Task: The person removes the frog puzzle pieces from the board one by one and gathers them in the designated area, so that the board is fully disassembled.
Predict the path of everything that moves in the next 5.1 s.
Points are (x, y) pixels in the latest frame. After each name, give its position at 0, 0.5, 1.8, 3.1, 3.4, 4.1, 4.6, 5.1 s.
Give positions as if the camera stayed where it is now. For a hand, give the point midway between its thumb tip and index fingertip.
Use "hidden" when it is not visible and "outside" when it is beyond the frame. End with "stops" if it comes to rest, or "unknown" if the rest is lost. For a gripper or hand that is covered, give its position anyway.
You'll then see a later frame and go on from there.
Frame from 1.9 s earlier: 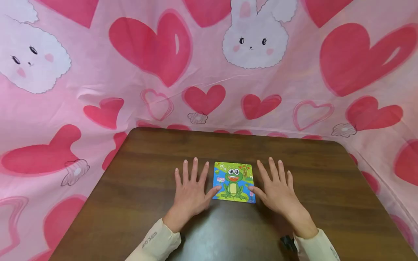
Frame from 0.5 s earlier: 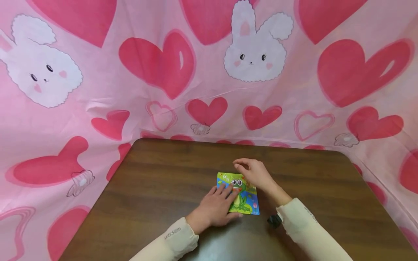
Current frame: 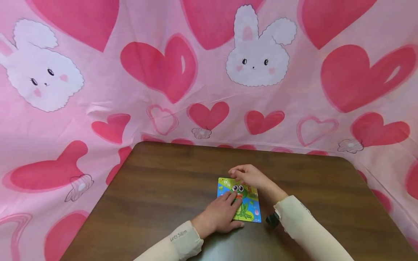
green and blue corner puzzle piece: (225, 185) (225, 185) (224, 184) (224, 183) (224, 183) (224, 183) (230, 179) (246, 173)
right hand: (231, 174) (224, 176) (219, 176) (222, 179) (221, 179) (220, 175) (224, 171) (242, 165)

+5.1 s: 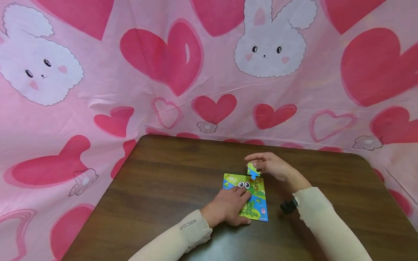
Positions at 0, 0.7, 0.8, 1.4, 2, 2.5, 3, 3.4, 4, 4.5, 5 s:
green and blue corner puzzle piece: (253, 170) (278, 172) (281, 173) (291, 184) (286, 188) stops
right hand: (250, 162) (275, 163) (278, 164) (287, 173) (284, 179) (282, 177) (283, 177) (285, 176) (291, 174) (291, 169) (276, 166)

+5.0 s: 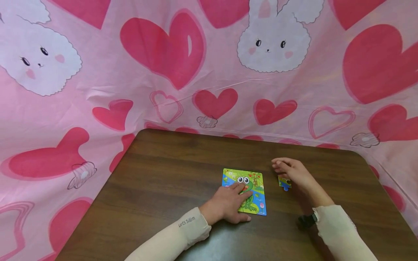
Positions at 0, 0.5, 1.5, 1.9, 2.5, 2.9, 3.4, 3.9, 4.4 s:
left hand: (253, 208) (254, 208) (258, 210) stops
right hand: (276, 162) (262, 162) (249, 162) (243, 164) (240, 167) (240, 168) (237, 169) stops

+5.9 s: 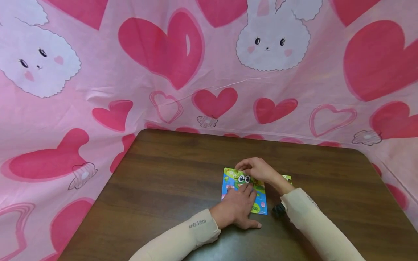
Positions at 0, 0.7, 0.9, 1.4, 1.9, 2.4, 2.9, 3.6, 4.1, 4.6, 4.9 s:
puzzle piece with frog eyes: (244, 177) (243, 177) (244, 177) (245, 174) (256, 170) (282, 172) (299, 178) (310, 181) (311, 182) stops
right hand: (240, 172) (241, 171) (241, 172) (242, 168) (255, 163) (280, 165) (298, 170) (307, 174) (306, 173) (310, 171) (314, 171)

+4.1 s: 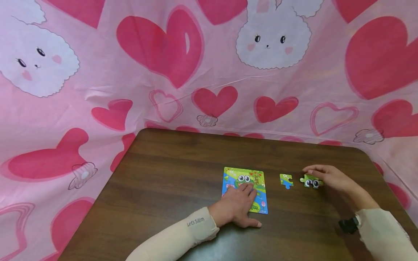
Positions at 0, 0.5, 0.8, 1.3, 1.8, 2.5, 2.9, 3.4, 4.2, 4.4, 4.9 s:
right hand: (307, 172) (311, 170) (315, 170) (315, 164) (300, 162) (276, 160) (267, 160) (261, 163) (253, 169) (253, 168) (251, 172)

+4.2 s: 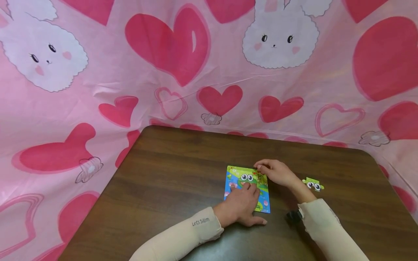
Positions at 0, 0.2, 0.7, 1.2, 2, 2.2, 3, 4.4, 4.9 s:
green puzzle piece with red flowers: (260, 178) (260, 178) (260, 178) (260, 176) (259, 176) (257, 175) (277, 172) (336, 189) (337, 192)
right hand: (257, 169) (256, 167) (255, 171) (259, 171) (256, 171) (255, 171) (276, 163) (340, 181) unknown

